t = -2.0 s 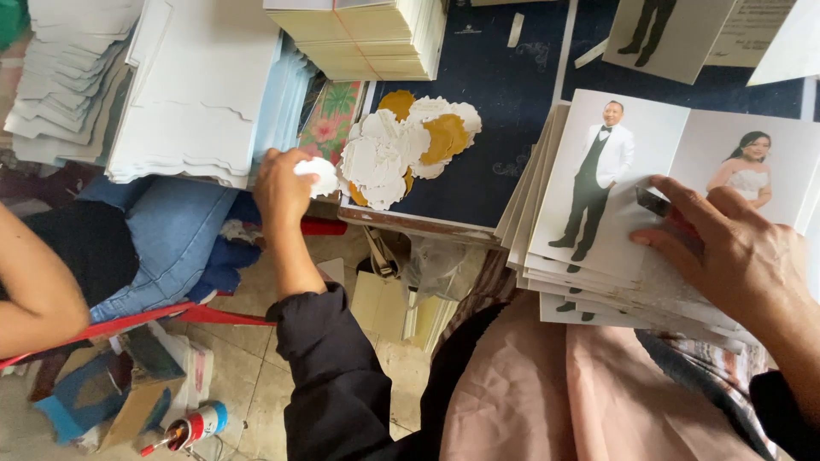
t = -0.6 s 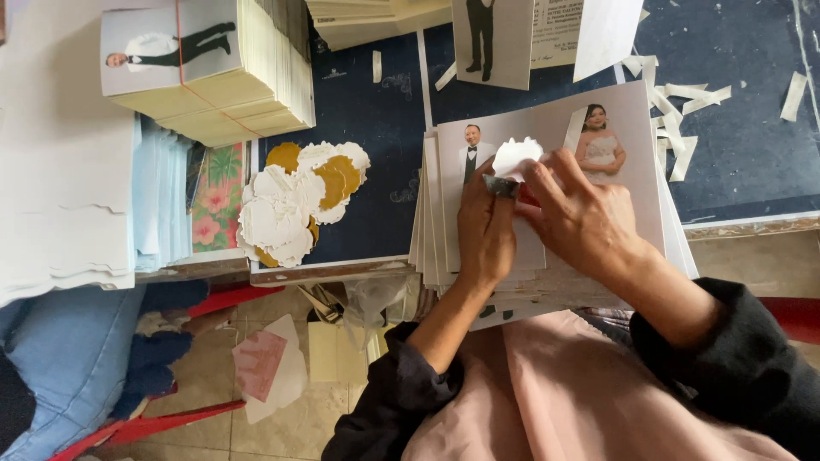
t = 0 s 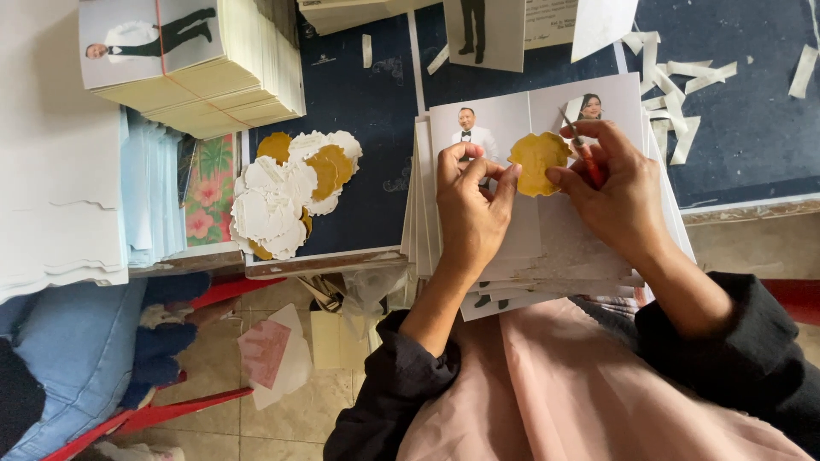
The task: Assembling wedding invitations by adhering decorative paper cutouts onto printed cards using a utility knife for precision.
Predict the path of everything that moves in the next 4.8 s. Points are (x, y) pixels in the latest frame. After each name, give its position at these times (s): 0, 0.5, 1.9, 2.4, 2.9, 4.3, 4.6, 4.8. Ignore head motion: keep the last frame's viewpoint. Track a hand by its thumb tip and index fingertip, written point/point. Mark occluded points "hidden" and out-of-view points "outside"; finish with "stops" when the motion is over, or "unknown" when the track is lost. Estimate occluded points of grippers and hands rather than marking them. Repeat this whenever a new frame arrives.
red utility knife: (587, 160) (576, 158) (648, 183) (524, 182) (523, 181) (518, 167) (509, 166) (504, 169)
gold and white paper cutout: hidden hidden hidden hidden (301, 172) (509, 156) (502, 152) (497, 158)
gatefold wedding invitation: (541, 26) (541, 26) (534, 174) (531, 171) (526, 175) (542, 175) stops
left hand: (515, 165)/(502, 179) (514, 171)/(503, 186) (515, 218)/(492, 157) (324, 188)/(289, 169) (317, 180)/(281, 169) (511, 173)/(516, 180) (493, 169)/(517, 180) (485, 177)/(502, 187)
right hand: (553, 171)/(567, 134) (547, 175)/(558, 143) (617, 207)/(651, 179) (503, 201)/(498, 162) (501, 203)/(498, 164) (524, 175)/(501, 134) (516, 175)/(493, 132) (512, 174)/(491, 133)

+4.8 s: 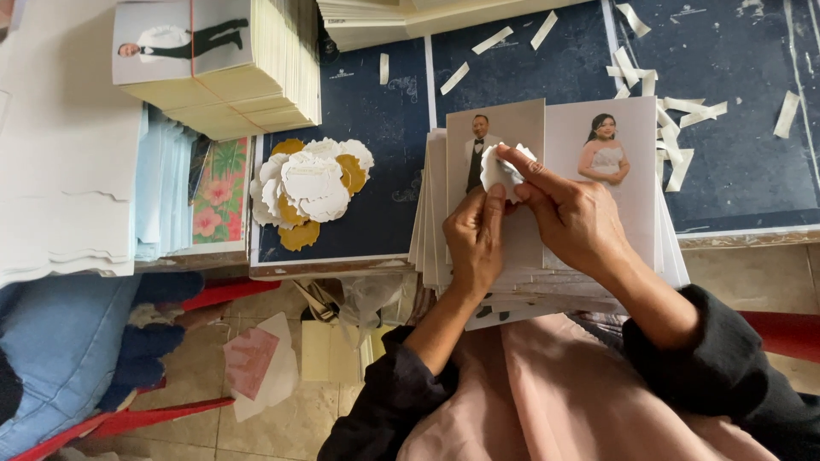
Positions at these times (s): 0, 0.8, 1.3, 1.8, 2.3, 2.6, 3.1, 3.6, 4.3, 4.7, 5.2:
red utility knife: (516, 181) (497, 193) (584, 153) (609, 167) (597, 164) (588, 166) (565, 170) (549, 174) (595, 176) (623, 177) (642, 180)
gold and white paper cutout: (507, 172) (497, 188) (494, 184) (552, 186) (550, 187) (549, 188) (545, 189) (546, 190) hidden hidden hidden
gatefold wedding invitation: hidden hidden hidden hidden hidden hidden hidden hidden (570, 188) (545, 180) (532, 185)
left hand: (496, 189)/(510, 199) (469, 192)/(491, 209) (470, 198)/(482, 163) (511, 195)/(519, 198) (534, 183)/(518, 201) (536, 186)/(517, 204) (489, 65)/(466, 51) unknown
right hand: (522, 187)/(505, 147) (506, 207)/(484, 171) (573, 173)/(586, 106) (563, 180)/(574, 163) (567, 179)/(576, 160) (565, 180)/(576, 161) (568, 185)/(567, 156) (570, 192)/(562, 177) (675, 158)/(679, 133) (581, 206)/(603, 161) (598, 202)/(656, 205)

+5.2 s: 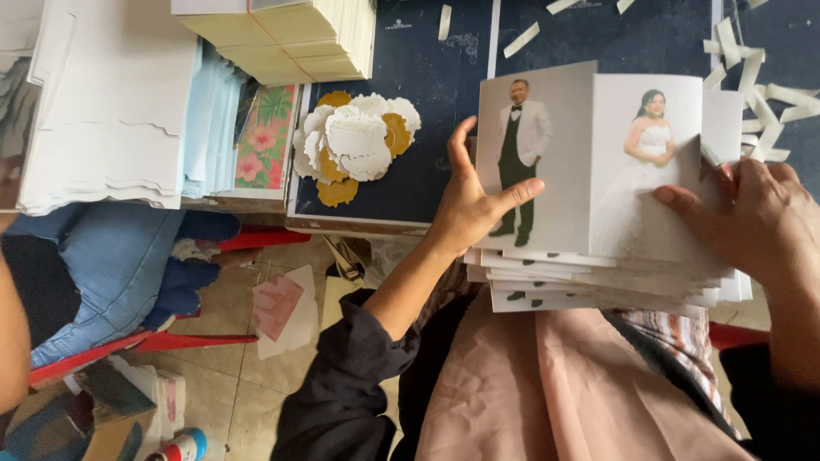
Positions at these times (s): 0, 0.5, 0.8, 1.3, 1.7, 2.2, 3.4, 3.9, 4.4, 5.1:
red utility knife: (720, 173) (703, 175) (719, 150) hidden hidden hidden outside stops
gatefold wedding invitation: (592, 164) (576, 183) (566, 194) (470, 210) (469, 212) (479, 210) (620, 193) (624, 164) (627, 141) (620, 161)
stack of wedding invitations: (596, 218) (583, 223) (585, 227) (502, 234) (500, 234) (506, 233) (658, 113) (695, 52) (654, 76) (636, 88)
pile of white backing strips: (762, 102) (762, 102) (762, 102) (764, 77) (717, 42) (673, 46) outside stops
left hand: (532, 184)/(474, 125) (516, 183)/(510, 183) (522, 209)/(507, 187) (438, 222)/(427, 207) (435, 227)/(425, 208) (441, 225)/(431, 201) (544, 166)/(526, 92) (559, 165)/(530, 105) (567, 132)/(552, 109) (563, 151)/(531, 77)
right hand: (662, 192)/(730, 203) (646, 207)/(711, 191) (683, 159)/(724, 177) (732, 190)/outside (644, 28)/outside (730, 33)/(730, 14) outside/(749, 56) (725, 155)/(751, 145) (671, 156)/(697, 118) (658, 165)/outside

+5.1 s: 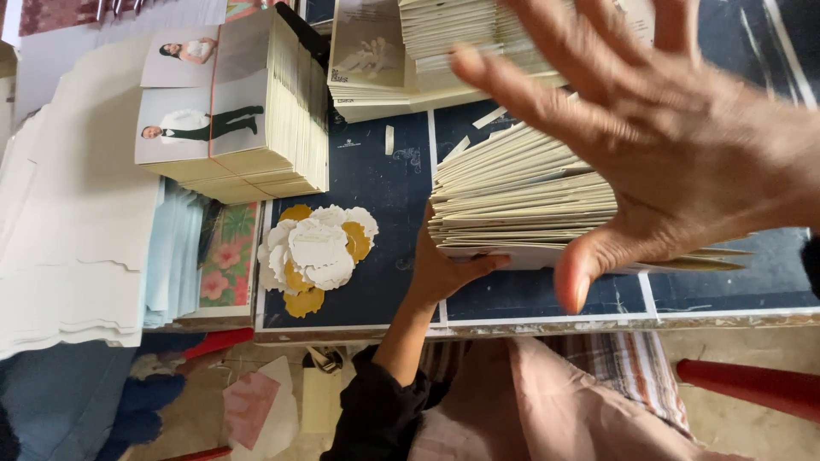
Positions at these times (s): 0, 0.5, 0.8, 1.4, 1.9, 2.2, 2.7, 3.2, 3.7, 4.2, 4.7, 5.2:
red utility knife: (701, 154) (701, 154) (701, 154) (701, 154) (701, 154) (701, 154) (701, 154) (701, 154) (701, 154) (701, 154) (701, 154) (685, 175)
gold and white paper cutout: hidden hidden hidden hidden hidden hidden hidden hidden hidden (324, 250) (563, 255) (549, 233)
gatefold wedding invitation: (551, 259) (572, 258) (566, 230) (572, 306) (579, 278) (571, 282) (563, 259) (557, 256) stops
stack of wedding invitations: (551, 199) (590, 166) (586, 175) (578, 231) (591, 236) (577, 231) (563, 269) (556, 263) stops
left hand: (501, 260)/(464, 197) (497, 259)/(465, 204) (502, 234)/(477, 191) (502, 308)/(432, 185) (510, 290)/(458, 239) (514, 294)/(462, 230) (542, 287)/(471, 205) (538, 267)/(528, 216) (332, 258)/(303, 235) (315, 251)/(294, 250) (560, 259)/(559, 252) (539, 246)/(553, 234)
right hand: (561, 314)/(459, 62) (441, 305)/(361, 198) (756, 114)/(664, 53) (653, 310)/(653, 223) (627, 283)/(645, 235) (609, 273)/(613, 249) (585, 262)/(618, 242) (539, 297)/(540, 223) (529, 301)/(527, 228) (536, 294)/(544, 219) (543, 288)/(542, 241) (702, 180)/(699, 172)

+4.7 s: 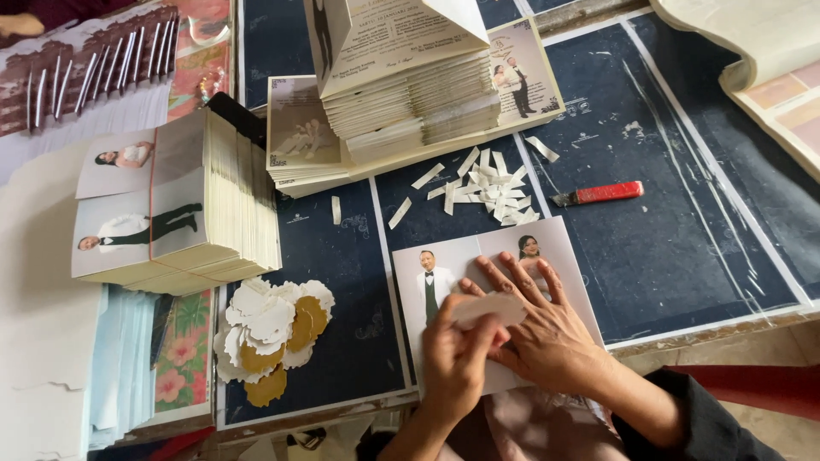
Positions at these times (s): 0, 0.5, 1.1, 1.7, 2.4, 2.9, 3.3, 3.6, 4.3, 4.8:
red utility knife: (602, 193) (599, 208) (492, 303) (478, 305) (498, 287) (519, 311) (559, 261) (555, 259) (540, 272) (532, 280)
gold and white paper cutout: (489, 311) (478, 288) (479, 290) (473, 288) (470, 285) (480, 278) (503, 276) (500, 279) (499, 295) (495, 300)
left hand: (486, 317)/(486, 308) (468, 304)/(482, 288) (468, 303)/(482, 295) (467, 304)/(480, 310) (463, 300)/(473, 313) (460, 296)/(474, 271) (469, 295)/(474, 271) (462, 284)/(447, 259) (479, 286)/(464, 297) (478, 288)/(460, 300)
right hand: (482, 342)/(474, 297) (614, 211)/(610, 205) (508, 319)/(484, 272) (491, 316)/(458, 278) (497, 297)/(505, 245) (506, 302)/(504, 294) (525, 275)/(530, 260) (518, 276)/(522, 252) (518, 285)/(516, 270) (514, 293)/(510, 276)

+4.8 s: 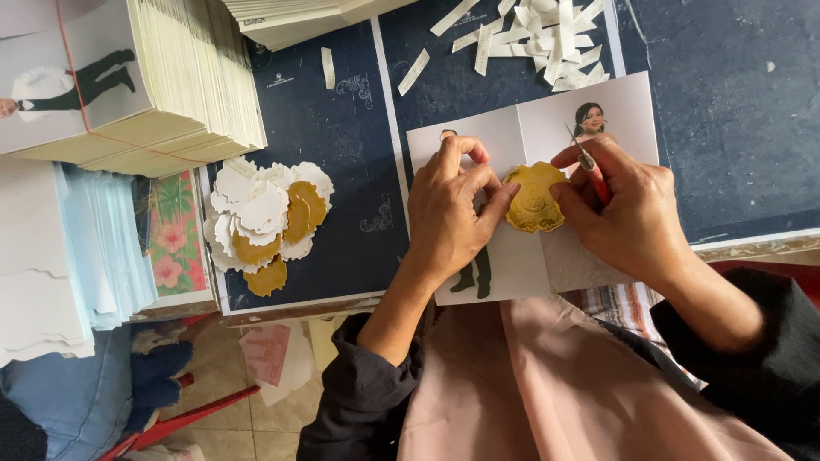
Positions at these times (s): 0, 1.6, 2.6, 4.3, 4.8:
red utility knife: (593, 173) hidden hidden hidden (740, 107)
gold and white paper cutout: (536, 197) (490, 224) (490, 224) (490, 224) hidden
gatefold wedding invitation: (534, 195) (534, 195) (534, 195) (520, 211) hidden
stack of folded invitations: hidden outside (489, 32) (366, 77) (366, 77)
gatefold wedding invitation: hidden outside outside (762, 41) (519, 189)
left hand: (518, 182)/(491, 198) outside (403, 95)/(329, 45) (481, 307)/(457, 232) (463, 367)/(400, 258)

